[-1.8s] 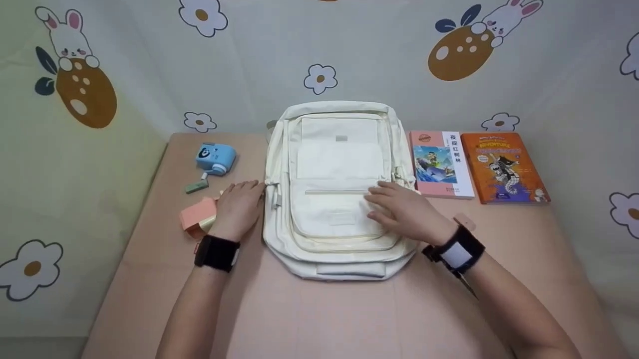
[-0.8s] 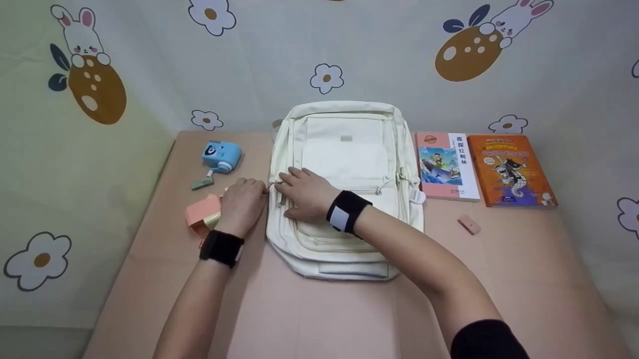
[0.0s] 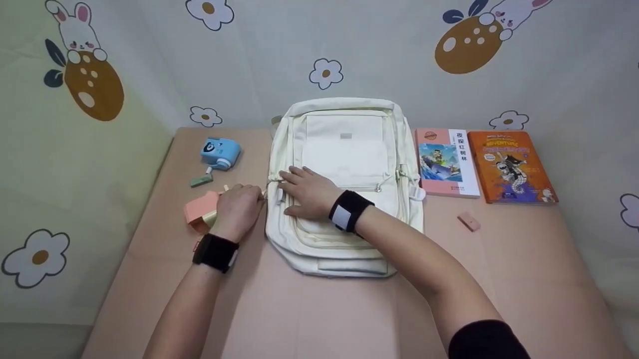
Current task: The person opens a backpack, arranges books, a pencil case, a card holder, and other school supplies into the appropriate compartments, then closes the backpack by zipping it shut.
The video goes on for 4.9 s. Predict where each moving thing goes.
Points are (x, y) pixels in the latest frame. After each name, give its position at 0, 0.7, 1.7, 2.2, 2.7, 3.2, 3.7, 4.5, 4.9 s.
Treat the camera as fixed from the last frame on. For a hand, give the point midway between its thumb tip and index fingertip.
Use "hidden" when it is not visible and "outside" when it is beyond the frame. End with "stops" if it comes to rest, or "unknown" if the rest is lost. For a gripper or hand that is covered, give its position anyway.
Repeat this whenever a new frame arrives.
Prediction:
left hand: (257, 203) (257, 220) (256, 219) (256, 223) (256, 231) (261, 247) (262, 246) (261, 246) (266, 250)

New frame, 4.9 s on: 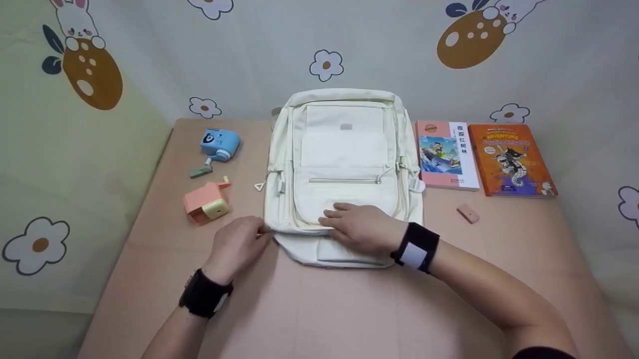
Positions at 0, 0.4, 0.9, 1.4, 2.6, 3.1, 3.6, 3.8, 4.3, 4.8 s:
left hand: (266, 240) (285, 245) (287, 245) (287, 244) (305, 247) (309, 245) (309, 245) (309, 246) (316, 248) (340, 250)

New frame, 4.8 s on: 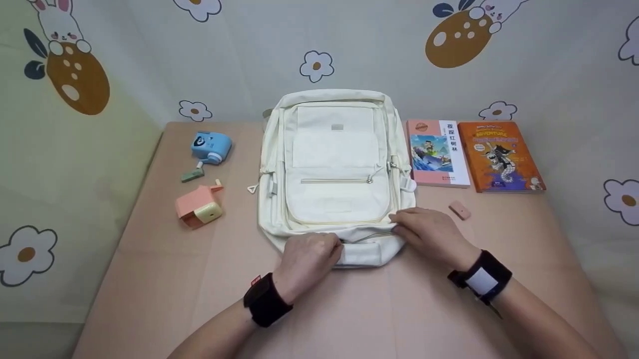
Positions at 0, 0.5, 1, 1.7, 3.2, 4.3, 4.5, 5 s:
left hand: (333, 250) (332, 250) (333, 249) (338, 247) (361, 257) (313, 231) stops
right hand: (388, 228) (391, 232) (399, 228) (399, 228) (397, 230) (392, 230) (377, 235) (347, 243)

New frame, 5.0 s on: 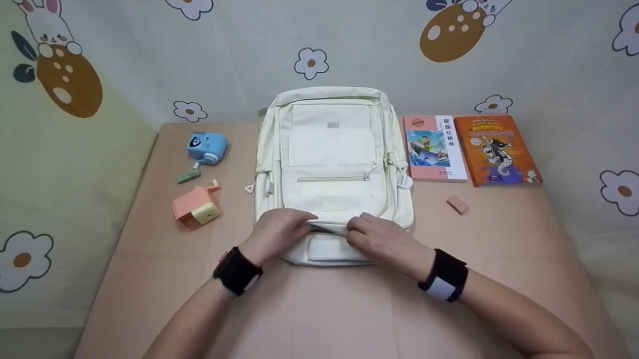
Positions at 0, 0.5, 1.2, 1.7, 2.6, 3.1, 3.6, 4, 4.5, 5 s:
left hand: (311, 228) (310, 227) (311, 227) (309, 227) (349, 240) (349, 242) (346, 241) (345, 241) (373, 242) (375, 240)
right hand: (346, 241) (353, 248) (372, 241) (405, 236) (406, 242) (401, 241) (416, 231) (418, 223) (416, 228) (415, 229)

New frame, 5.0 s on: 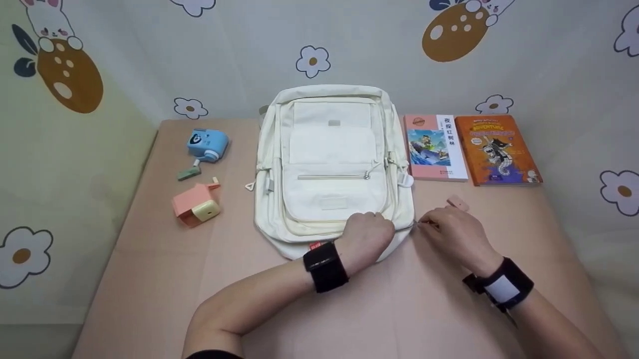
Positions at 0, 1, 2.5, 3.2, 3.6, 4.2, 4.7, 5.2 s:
left hand: (375, 238) (374, 235) (373, 229) (372, 227) (373, 227) (301, 182) (262, 182) (274, 168)
right hand: (416, 228) (413, 201) (405, 172) (405, 187) (379, 214) (381, 196) (384, 174) (398, 150)

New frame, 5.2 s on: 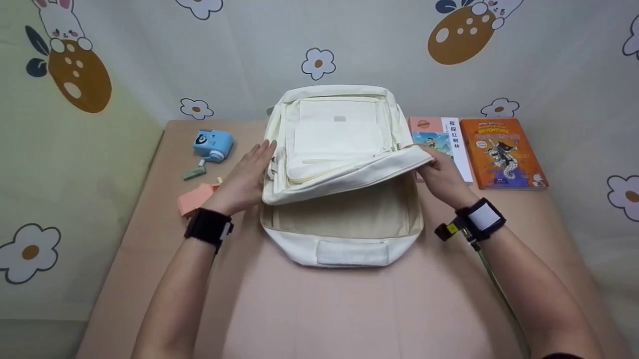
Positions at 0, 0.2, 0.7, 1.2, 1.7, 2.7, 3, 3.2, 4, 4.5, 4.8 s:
orange book: (503, 154) (503, 154) (503, 154) (503, 154) (503, 154) (502, 152) (502, 153) (502, 155) (507, 183) stops
left hand: (278, 169) (289, 166) (288, 157) stops
right hand: (402, 153) (405, 147) (401, 131) (397, 130) (400, 137) (484, 159) (483, 165) (483, 168) (483, 199) (491, 197) (517, 202)

